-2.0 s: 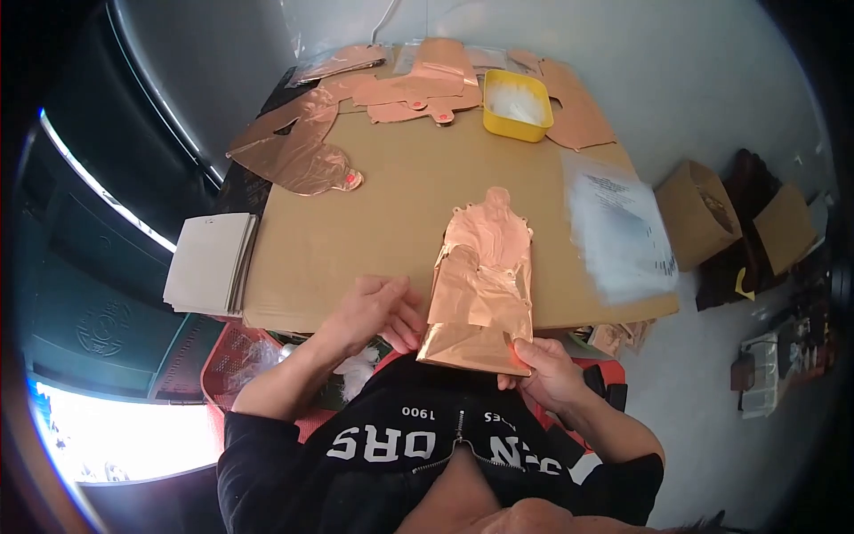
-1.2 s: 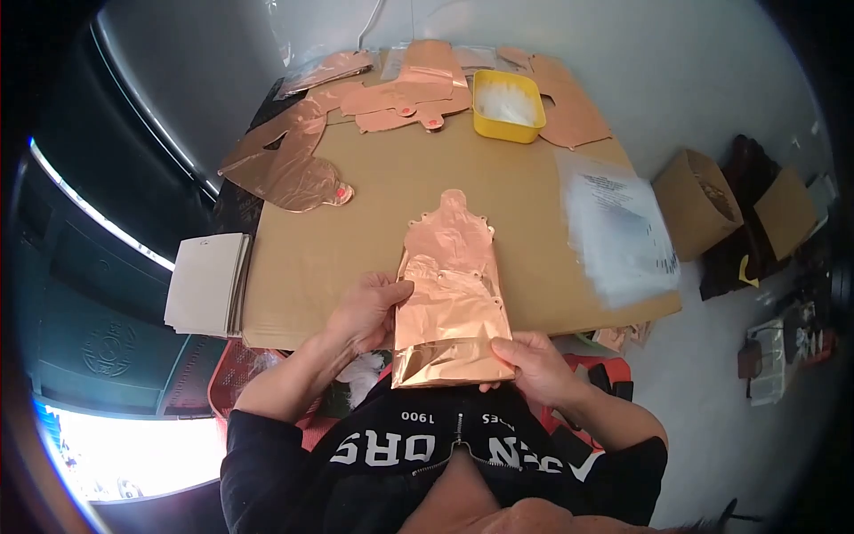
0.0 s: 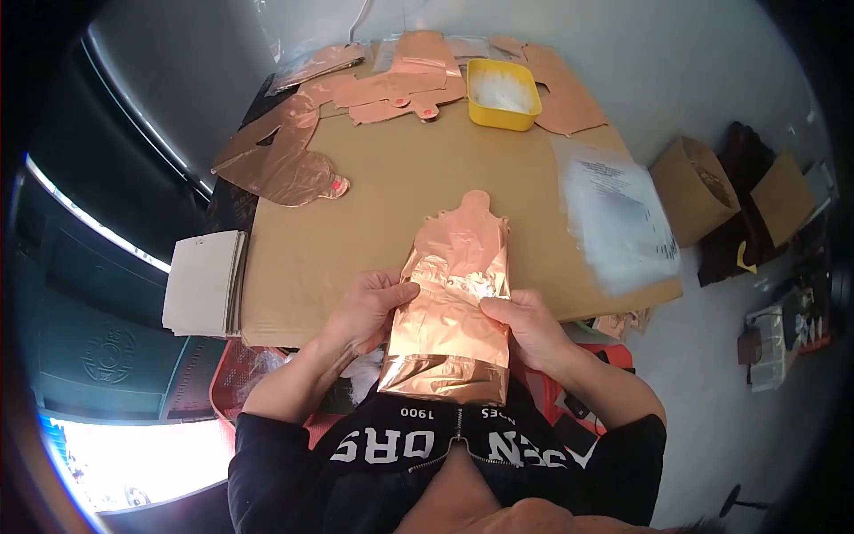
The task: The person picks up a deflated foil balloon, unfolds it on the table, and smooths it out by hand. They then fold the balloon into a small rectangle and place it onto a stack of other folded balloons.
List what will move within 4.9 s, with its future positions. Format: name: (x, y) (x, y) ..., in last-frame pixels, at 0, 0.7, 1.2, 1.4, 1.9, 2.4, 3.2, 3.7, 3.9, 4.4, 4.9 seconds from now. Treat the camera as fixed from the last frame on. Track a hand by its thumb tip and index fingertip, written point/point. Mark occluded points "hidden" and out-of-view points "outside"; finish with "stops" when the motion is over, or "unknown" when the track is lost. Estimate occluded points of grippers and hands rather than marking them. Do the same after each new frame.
rose gold foil balloon: (451, 306) (449, 298) (452, 300) (452, 305) (445, 311) (444, 313) (447, 323) (441, 327) (440, 324) (449, 314) (449, 357)
left hand: (415, 286)/(428, 289) (408, 275)/(414, 283) (413, 274)/(425, 280) (408, 282)/(426, 282) (403, 286)/(420, 290) (402, 285)/(420, 290) (408, 300)/(426, 299) (406, 300)/(416, 303) (401, 301)/(414, 301) (406, 293)/(420, 289) (403, 293)/(420, 283)
right hand: (482, 303)/(468, 310) (480, 297)/(464, 283) (495, 271)/(468, 278) (519, 272)/(485, 286) (501, 285)/(484, 304) (486, 295)/(484, 309) (480, 304)/(482, 328) (470, 321)/(472, 335) (469, 324)/(473, 335) (471, 312)/(479, 322) (487, 311)/(480, 328)

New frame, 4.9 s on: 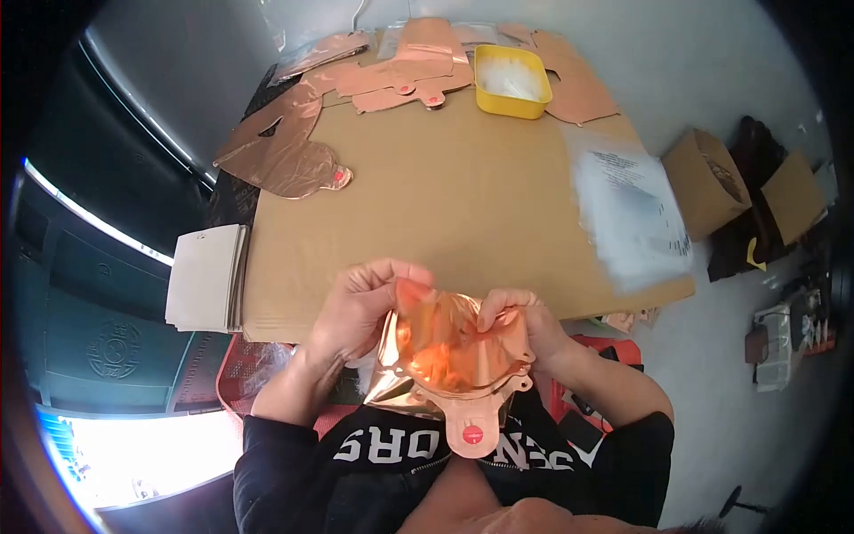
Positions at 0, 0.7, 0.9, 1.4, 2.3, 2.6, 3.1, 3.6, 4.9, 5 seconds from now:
rose gold foil balloon: (452, 358) (448, 335) (448, 337) (444, 309) (445, 220) (446, 212) (451, 233) (474, 276) (422, 190) (421, 191)
left hand: (406, 291)/(423, 280) (399, 279)/(411, 283) (402, 273)/(413, 282) (381, 227)/(406, 243) (408, 216)/(418, 209) (421, 222)/(429, 215) (428, 244)/(433, 244) (461, 277)/(464, 277) (403, 202)/(406, 203) (406, 207)/(411, 207)
right hand: (494, 310)/(486, 328) (504, 264)/(470, 263) (495, 265)/(467, 280) (481, 245)/(455, 247) (476, 200)/(472, 205) (481, 187)/(471, 188) (497, 183)/(491, 198) (443, 195)/(466, 205) (459, 250)/(447, 231) (452, 245)/(445, 233)

